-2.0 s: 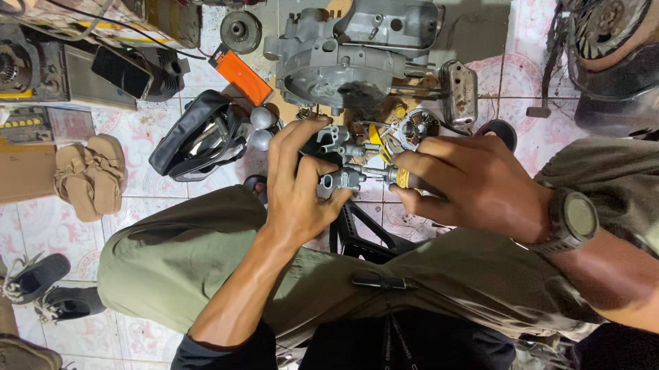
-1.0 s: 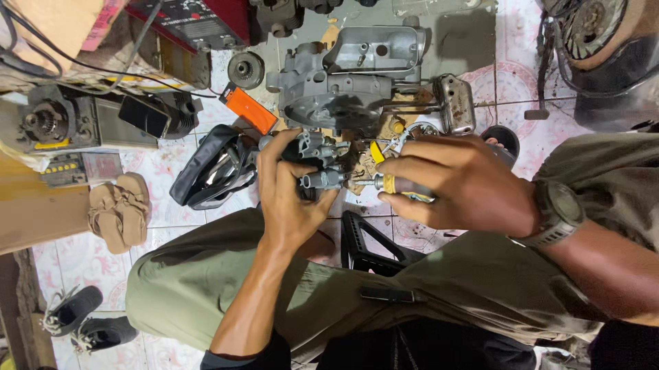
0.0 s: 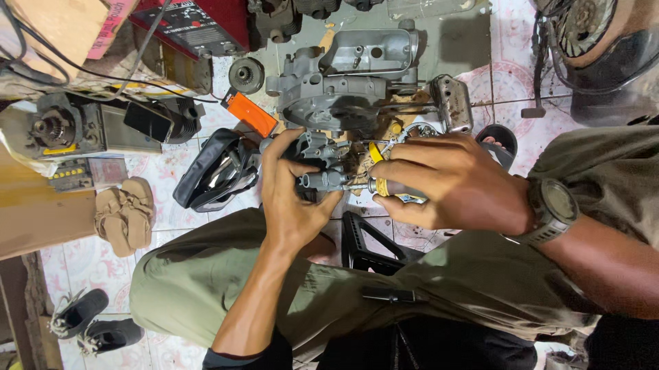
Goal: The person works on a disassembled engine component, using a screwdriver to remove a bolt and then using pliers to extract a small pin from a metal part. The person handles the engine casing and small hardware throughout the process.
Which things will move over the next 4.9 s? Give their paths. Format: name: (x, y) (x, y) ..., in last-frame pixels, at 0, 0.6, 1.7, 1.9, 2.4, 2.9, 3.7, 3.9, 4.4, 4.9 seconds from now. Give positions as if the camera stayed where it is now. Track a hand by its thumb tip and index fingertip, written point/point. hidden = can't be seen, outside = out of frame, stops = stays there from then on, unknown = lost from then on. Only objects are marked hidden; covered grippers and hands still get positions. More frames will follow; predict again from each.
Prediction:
small grey metal carburetor body: (320, 163) (305, 103) (411, 216) (442, 250) (457, 288) (487, 319) (520, 303) (519, 285) (617, 316) (579, 322)
screwdriver with black and yellow handle: (386, 187) (395, 143) (481, 304) (514, 347) outside outside (558, 360) (568, 353) outside outside
left hand: (332, 183)/(312, 172) (319, 138)/(289, 119) (398, 236)/(390, 238) (425, 265)/(423, 275) (437, 299)/(429, 313) (466, 326)/(445, 334) (480, 294)/(480, 318) (489, 285)/(493, 305) (549, 299)/(645, 333) (556, 362)/(622, 294)
right hand: (380, 197)/(373, 175) (382, 164)/(377, 126) (460, 309)/(471, 285) (488, 355)/(508, 326) outside/(527, 368) outside outside/(558, 339) (543, 354)/(562, 334) outside/(653, 368) outside

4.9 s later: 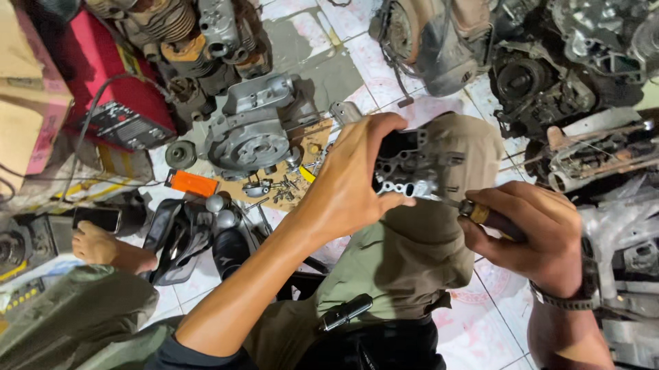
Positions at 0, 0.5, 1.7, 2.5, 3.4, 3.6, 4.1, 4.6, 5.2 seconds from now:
small grey metal carburetor body: (404, 164) (392, 162) (360, 162) (336, 158) (299, 159) (297, 156) (271, 155) (276, 160) (290, 166)
screwdriver with black and yellow handle: (480, 214) (462, 204) (439, 198) (422, 194) (384, 184) (377, 184) (346, 172) (348, 176) (365, 184)
left hand: (417, 206)/(403, 128) (405, 194)/(388, 121) (381, 195)/(360, 120) (362, 194)/(332, 120) (321, 184)/(288, 121) (316, 183)/(289, 123) (294, 178)/(266, 123) (292, 181)/(266, 128) (312, 190)/(281, 134)
right hand: (460, 222)/(474, 198) (447, 213)/(456, 187) (425, 206)/(431, 182) (408, 207)/(415, 181) (373, 194)/(376, 172) (368, 198)/(372, 168) (337, 188)/(339, 159) (334, 188)/(339, 162) (356, 198)/(356, 177)

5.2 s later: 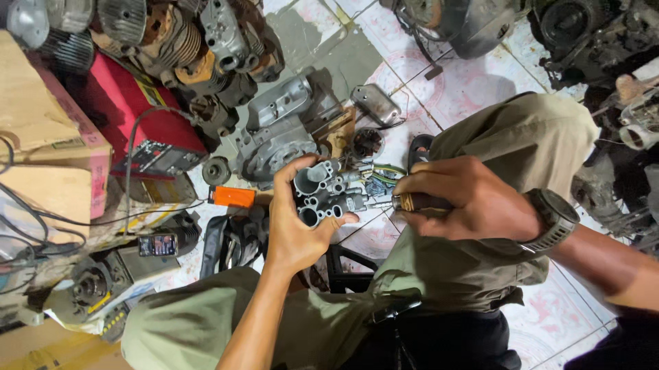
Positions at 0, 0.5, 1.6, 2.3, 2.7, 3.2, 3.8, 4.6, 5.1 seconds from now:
small grey metal carburetor body: (324, 192) (336, 188) (248, 188) (251, 187) (254, 179) (257, 181) (277, 185) (321, 190) (341, 200)
screwdriver with black and yellow handle: (408, 202) (432, 194) (351, 156) hidden hidden hidden (341, 143) (355, 129) (356, 124)
left hand: (351, 213)/(309, 160) (362, 210)/(323, 154) (279, 197)/(234, 170) (280, 199)/(240, 177) (281, 193)/(243, 172) (283, 193)/(244, 170) (302, 196)/(263, 167) (335, 204)/(314, 182) (355, 214)/(332, 197)
right hand: (401, 220)/(397, 196) (421, 213)/(419, 183) (348, 167)/(351, 161) (343, 200)/(349, 199) (339, 202)/(348, 202) (343, 183)/(340, 167) (328, 152)/(329, 146) (334, 135)/(336, 132) (337, 130)/(339, 129)

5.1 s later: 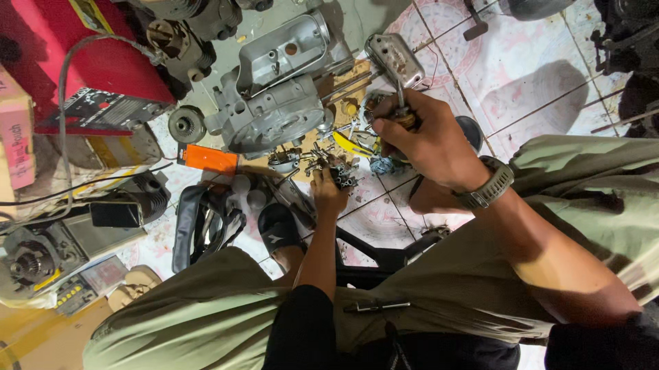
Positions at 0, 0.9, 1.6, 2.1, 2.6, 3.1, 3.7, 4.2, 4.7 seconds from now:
screwdriver with black and yellow handle: (405, 114) (385, 127) (349, 143) hidden hidden hidden hidden hidden hidden
yellow utility knife: (351, 144) (351, 144) (351, 144) (351, 144) (346, 140) (341, 136) (354, 148) (577, 182) hidden
small brass pin: hidden hidden (326, 160) (315, 152) (312, 145) (315, 149) (294, 181) (325, 220) (324, 219)
left hand: (354, 191)/(330, 170) (346, 188)/(331, 165) (329, 162)/(329, 148) (313, 157)/(315, 143) (312, 147)/(311, 138) (314, 151)/(313, 142) (286, 179)/(282, 163) (319, 221)/(321, 204) (315, 207)/(329, 196)
right hand: (378, 121)/(377, 116) (361, 132)/(363, 126) (328, 155)/(337, 152) (337, 155)/(335, 141) (329, 159)/(331, 145) (344, 151)/(351, 137) (339, 146)/(350, 143) (481, 172)/(498, 130) (407, 271)/(413, 204)

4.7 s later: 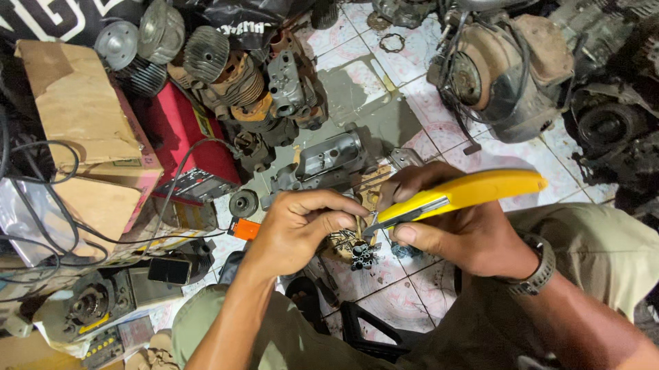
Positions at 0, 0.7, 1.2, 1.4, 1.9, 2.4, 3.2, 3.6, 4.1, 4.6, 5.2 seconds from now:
yellow utility knife: (461, 194) (350, 143) (337, 141) (331, 146) (321, 146) (313, 141) (301, 148) (295, 156) (297, 156) (297, 161) (292, 160)
small brass pin: (358, 226) (342, 218) (339, 218) (336, 220) (335, 223) (332, 225) (330, 225) stops
left hand: (354, 217)/(362, 213) (335, 208)/(345, 206) (333, 210)/(343, 205) (331, 212)/(341, 207) (328, 213)/(338, 211) (326, 216)/(336, 211) (323, 215)/(333, 212) stops
right hand: (401, 232)/(402, 200) (369, 217)/(357, 198) (362, 216)/(355, 202) (360, 219)/(353, 205) (356, 227)/(350, 207) (353, 225)/(347, 206) (350, 229)/(345, 208) (349, 231)/(343, 212) stops

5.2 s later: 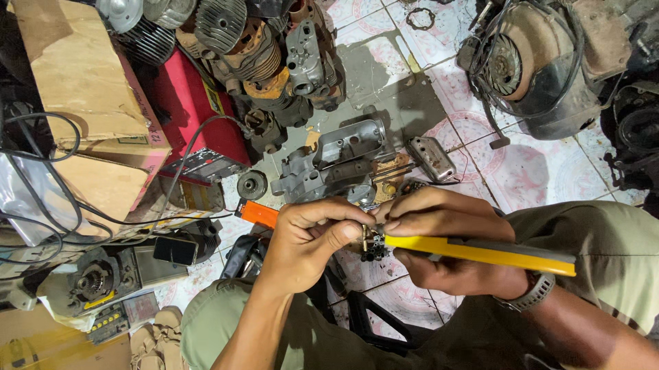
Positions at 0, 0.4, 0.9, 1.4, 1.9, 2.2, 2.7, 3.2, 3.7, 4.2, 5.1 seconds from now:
yellow utility knife: (476, 252) (476, 254) (477, 256) (475, 258) (474, 259) (472, 258) (472, 261) (473, 263) (472, 264) (468, 279) (453, 298)
left hand: (359, 226)/(369, 221) (359, 227)/(368, 222) (359, 226)/(369, 221) (358, 230)/(367, 227) (359, 230)/(362, 226) (357, 231)/(361, 227) (357, 231)/(360, 229) (357, 227)/(362, 224) (357, 228)/(359, 226) (353, 224)/(358, 221) (347, 222)/(354, 220)
right hand: (395, 251)/(390, 228) (398, 257)/(388, 233) (399, 252)/(389, 229) (398, 258)/(388, 231) (395, 257)/(389, 230) (392, 259)/(384, 234) (392, 259)/(383, 236) (393, 258)/(385, 233) (395, 259)/(385, 233) (402, 261)/(386, 239) (390, 286)/(370, 253)

